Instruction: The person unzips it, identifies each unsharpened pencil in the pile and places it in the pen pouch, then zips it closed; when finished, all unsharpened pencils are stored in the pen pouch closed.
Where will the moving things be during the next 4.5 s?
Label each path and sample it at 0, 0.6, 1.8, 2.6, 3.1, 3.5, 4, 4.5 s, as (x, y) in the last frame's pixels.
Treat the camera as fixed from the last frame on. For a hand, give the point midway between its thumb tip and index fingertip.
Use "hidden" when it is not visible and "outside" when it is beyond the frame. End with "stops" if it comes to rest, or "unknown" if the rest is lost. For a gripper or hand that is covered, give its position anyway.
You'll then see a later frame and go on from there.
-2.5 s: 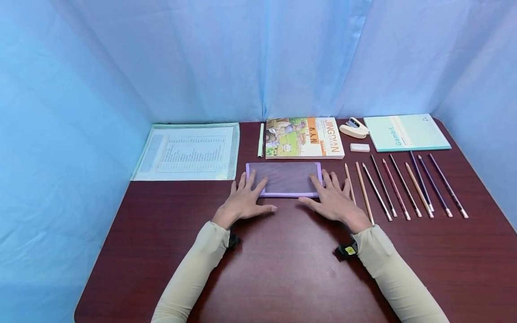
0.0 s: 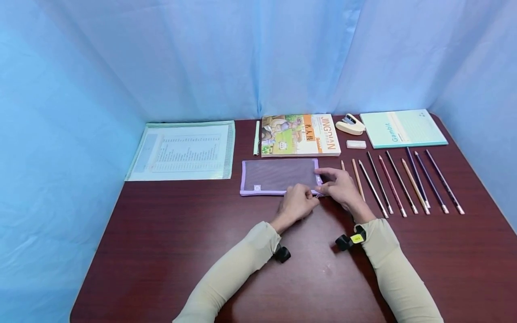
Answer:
purple mesh zip pouch: (280, 177) (280, 178) (280, 177) (278, 178) (279, 178) (278, 179) (279, 186) (269, 195)
left hand: (316, 202) (298, 199) (240, 194) (241, 186) (267, 189) (270, 187) (273, 201) (276, 206)
right hand: (319, 180) (319, 180) (319, 180) (318, 181) (317, 182) (316, 182) (319, 180) (358, 173)

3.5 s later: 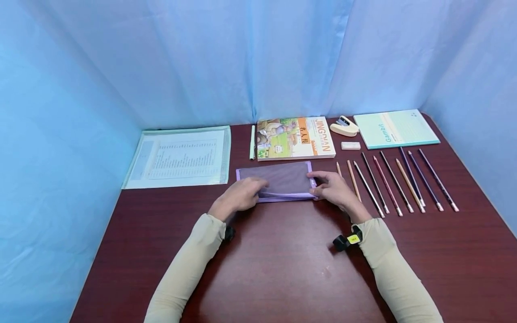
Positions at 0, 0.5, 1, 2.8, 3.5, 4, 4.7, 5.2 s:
purple mesh zip pouch: (275, 181) (275, 189) (266, 198) (261, 200) stops
dark blue unsharpened pencil: (439, 179) (439, 179) (439, 179) hidden (340, 183) (287, 198) hidden hidden
left hand: (266, 190) (270, 203) (272, 209) (277, 204) stops
right hand: (312, 183) (315, 182) (353, 173) unknown

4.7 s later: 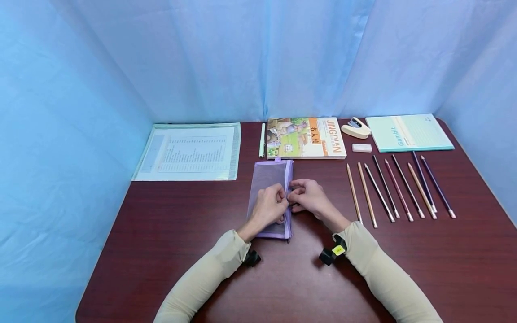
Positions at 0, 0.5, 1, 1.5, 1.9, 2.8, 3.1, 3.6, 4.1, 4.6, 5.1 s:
blue unsharpened pencil: (424, 181) (424, 181) (424, 181) (424, 181) (423, 181) (420, 176) (394, 179) (348, 192) (299, 202) hidden hidden
right hand: (293, 189) (328, 180) (409, 164) (433, 171) (429, 176) (420, 168) (395, 171) (349, 183) (301, 191) (291, 187) (319, 180)

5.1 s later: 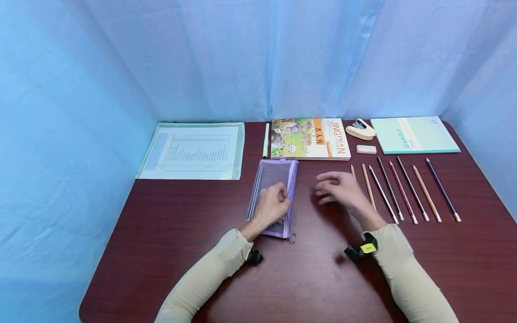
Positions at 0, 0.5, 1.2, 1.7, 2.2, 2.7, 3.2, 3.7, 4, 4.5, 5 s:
black unsharpened pencil: (413, 188) (413, 188) (413, 188) (419, 188) (400, 184) (370, 188) (328, 198) (298, 205) (290, 206) hidden hidden
right hand: (323, 181) (396, 165) (415, 179) (418, 176) (399, 174) (371, 179) (328, 188) (299, 188) (295, 185) (300, 187) (344, 179)

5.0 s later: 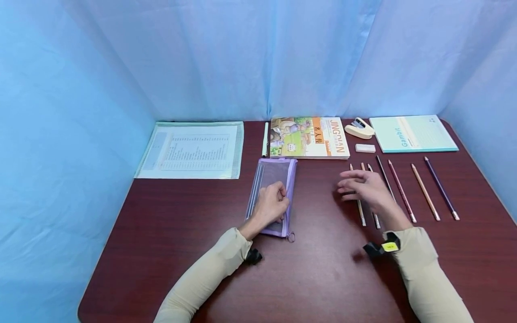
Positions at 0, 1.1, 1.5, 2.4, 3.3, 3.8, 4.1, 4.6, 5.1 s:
black unsharpened pencil: (389, 186) (389, 187) (394, 187) (349, 190) (294, 201) hidden hidden hidden hidden
right hand: (344, 179) (394, 182) (396, 179) (350, 183) (297, 186) (296, 187) (310, 186) (347, 179) (375, 185)

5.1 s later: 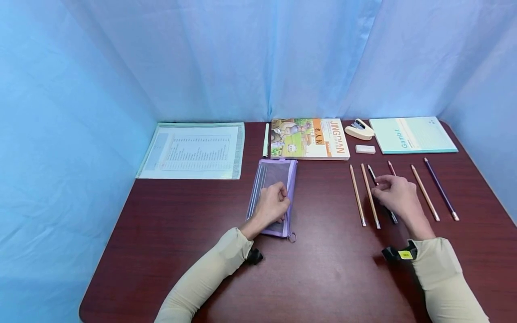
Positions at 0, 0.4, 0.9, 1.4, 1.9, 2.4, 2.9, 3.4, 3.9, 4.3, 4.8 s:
tan wooden unsharpened pencil: (371, 196) (370, 196) (372, 192) (354, 188) (323, 192) (298, 201) (289, 205) (266, 191) stops
left hand: (290, 199) (290, 199) (290, 199) (290, 199) (289, 198) (289, 198) (289, 197) (290, 198) (291, 200) (292, 202) (288, 224)
right hand: (375, 185) (374, 196) (372, 189) (355, 182) (325, 188) (299, 193) (293, 191) (303, 179) (301, 158) (300, 164) (300, 166)

